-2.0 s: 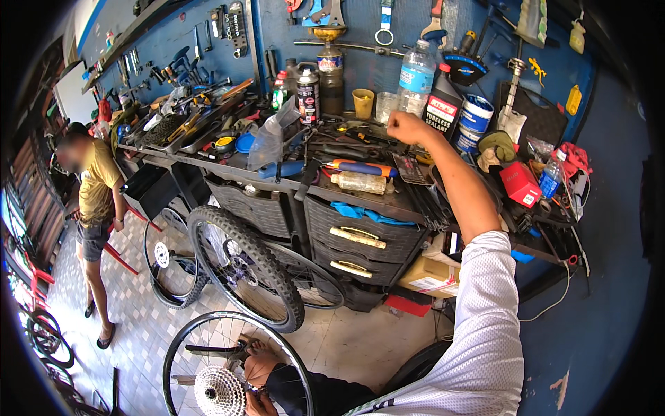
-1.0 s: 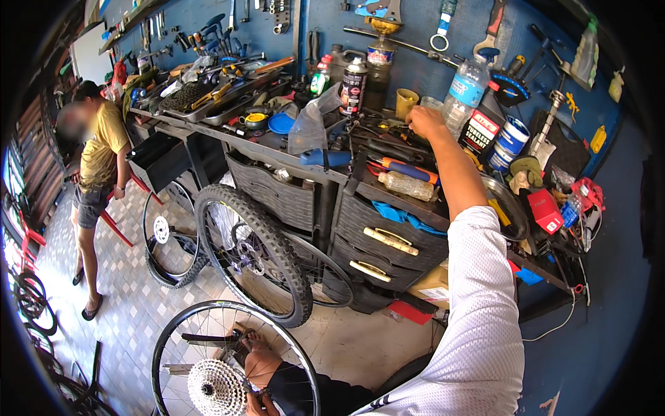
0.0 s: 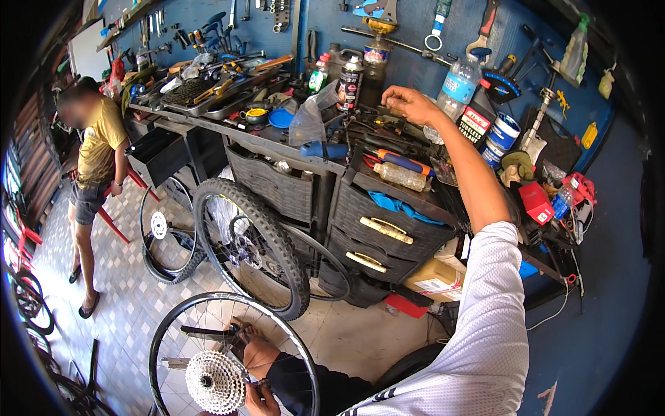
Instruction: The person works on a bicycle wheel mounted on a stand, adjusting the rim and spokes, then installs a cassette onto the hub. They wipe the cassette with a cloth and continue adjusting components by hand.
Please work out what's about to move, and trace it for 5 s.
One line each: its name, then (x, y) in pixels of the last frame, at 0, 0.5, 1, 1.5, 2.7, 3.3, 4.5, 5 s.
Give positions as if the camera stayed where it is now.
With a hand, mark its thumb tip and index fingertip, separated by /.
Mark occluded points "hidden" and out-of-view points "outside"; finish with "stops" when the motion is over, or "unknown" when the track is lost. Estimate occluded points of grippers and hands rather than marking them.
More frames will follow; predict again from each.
thin metal spacer ring: (394, 102) (370, 129) (242, 324) hidden (209, 389) (216, 380) (211, 385) (210, 386)
bunch of small silver sprockets: hidden (261, 388) (249, 395) (241, 411) outside outside stops
left hand: (262, 386)/(260, 381) (256, 383)/(257, 384) (230, 396)/(241, 390) (222, 412)/(227, 389) (215, 411)/(222, 407) outside/(205, 411) stops
right hand: (385, 100)/(383, 103) (359, 129)/(357, 136) (250, 324)/(255, 320) (232, 393)/(229, 384) (215, 385)/(197, 368) (228, 387)/(203, 376) (218, 388)/(196, 380) (209, 382)/(206, 372)

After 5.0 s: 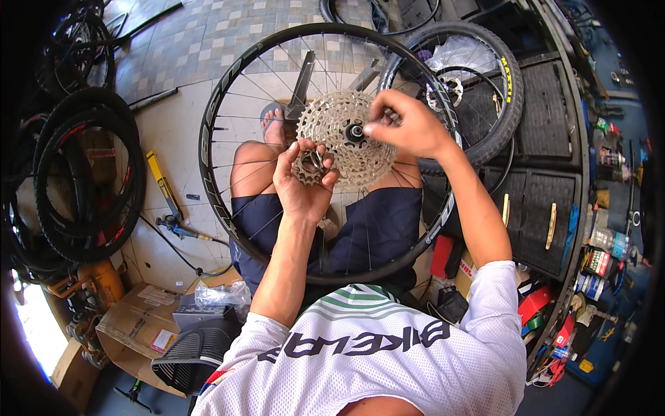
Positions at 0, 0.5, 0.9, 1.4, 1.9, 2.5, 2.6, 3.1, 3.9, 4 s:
bunch of small silver sprockets: (310, 166) (310, 165) (310, 166) (311, 165) (312, 165) (328, 171) stops
right hand: (368, 130)/(375, 118) (358, 143)/(358, 122) (356, 143)/(355, 118) (354, 142)/(355, 118) (357, 139)/(356, 112) (372, 158)/(370, 133) (373, 156)/(368, 131) (364, 178)/(359, 159) (345, 176)/(347, 163) (355, 166)/(357, 151)

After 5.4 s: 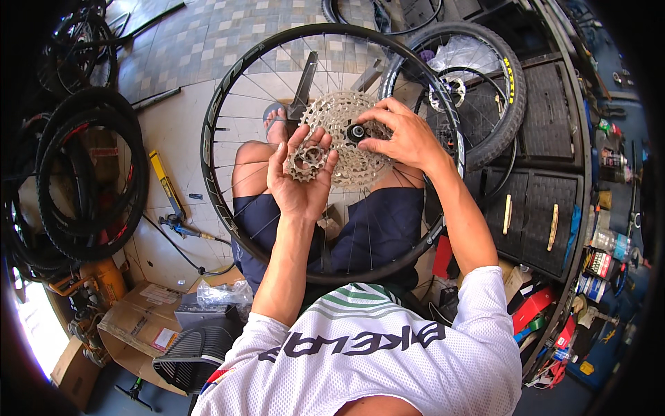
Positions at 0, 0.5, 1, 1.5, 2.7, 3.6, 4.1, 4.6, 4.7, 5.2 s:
bunch of small silver sprockets: (308, 162) (308, 163) (306, 161) hidden (308, 161) (323, 164) (318, 163) (312, 163) stops
right hand: (364, 146)/(367, 120) (365, 144)/(365, 98) (344, 152)/(354, 92) (344, 154)/(356, 87) (343, 157)/(354, 82) (347, 155)/(343, 132) (366, 114)/(366, 107) (365, 130)/(363, 119) (363, 133)/(362, 122) (357, 144)/(356, 118)

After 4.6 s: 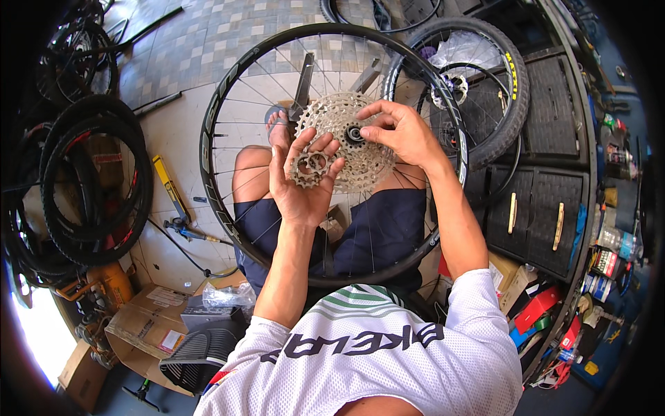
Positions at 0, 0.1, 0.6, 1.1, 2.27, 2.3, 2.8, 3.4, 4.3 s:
bunch of small silver sprockets: (310, 168) (310, 168) (309, 168) (312, 168) (323, 173) (324, 173) (348, 182) (373, 191) (369, 191)
olive and grey cloth: hidden hidden hidden hidden hidden hidden hidden (602, 333) (585, 307)
left hand: (270, 149)/(312, 131) (270, 149)/(312, 131) (270, 149)/(311, 131) (270, 150)/(315, 129) (304, 149)/(324, 148) (307, 151)/(325, 151) (333, 158)/(333, 156) (366, 184)/(361, 180) (367, 183)/(361, 179)
right hand: (364, 133)/(361, 121) (361, 135)/(360, 124) (355, 148)/(353, 121) (358, 147)/(356, 113) (348, 176)/(344, 126) (349, 174)/(347, 124) (350, 166)/(357, 126) (513, 213)/(534, 188) (582, 318)/(581, 318)

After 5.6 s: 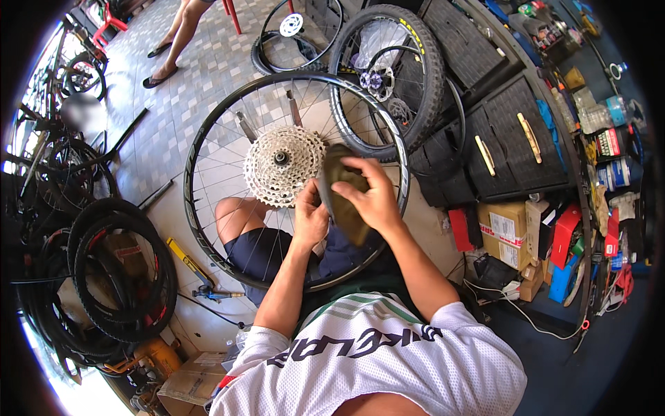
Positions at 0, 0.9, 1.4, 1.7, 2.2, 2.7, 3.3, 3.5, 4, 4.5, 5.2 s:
bunch of small silver sprockets: hidden hidden (330, 177) (331, 179) (331, 181) (332, 184) (330, 180) (331, 180) (334, 181) (341, 182) (336, 191)
olive and grey cloth: (344, 192) (340, 189) (371, 170) (338, 184) (330, 195) (360, 185) (358, 175) (335, 204) (379, 173) (351, 197) (353, 175)
left hand: (334, 192)/(333, 191) (326, 183)/(321, 189) (323, 181)/(319, 190) (327, 184)/(322, 191) (311, 184)/(309, 189) (321, 181)/(319, 184) (326, 184)/(324, 189) (328, 203)/(331, 193) (326, 191)/(330, 179) (333, 192)/(336, 190) (331, 189)/(333, 195)
right hand: (342, 182)/(347, 167) (337, 173)/(336, 172) (374, 154)/(360, 155) (347, 154)/(341, 162) (329, 186)/(332, 184) (354, 174)/(344, 162) (365, 154)/(360, 151) (315, 181)/(334, 178) (399, 136)/(381, 146) (352, 167)/(349, 162) (349, 149)/(349, 159)

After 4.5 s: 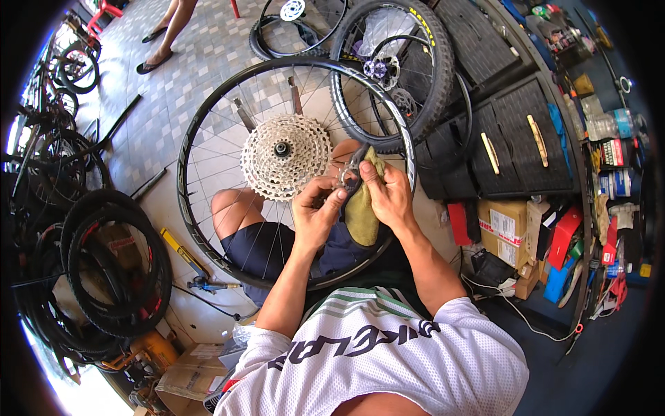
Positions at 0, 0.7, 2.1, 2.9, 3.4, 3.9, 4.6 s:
bunch of small silver sprockets: (347, 178) (341, 188) hidden (334, 185) (304, 178) (249, 168) (254, 170)
olive and grey cloth: (363, 200) (362, 172) (340, 186) (403, 166) (390, 205) (345, 166) (317, 148)
left hand: (338, 189)/(341, 187) (336, 185)/(338, 192) (338, 189)/(343, 188) (324, 182)/(333, 183) (293, 179)/(297, 176) (243, 175)/(243, 167) (250, 171)/(253, 165)
right hand: (361, 164)/(356, 157) (355, 143)/(354, 152) (327, 178)/(337, 163) (403, 132)/(416, 123) (373, 186)/(375, 183) (321, 132)/(320, 131) (307, 138)/(310, 136)

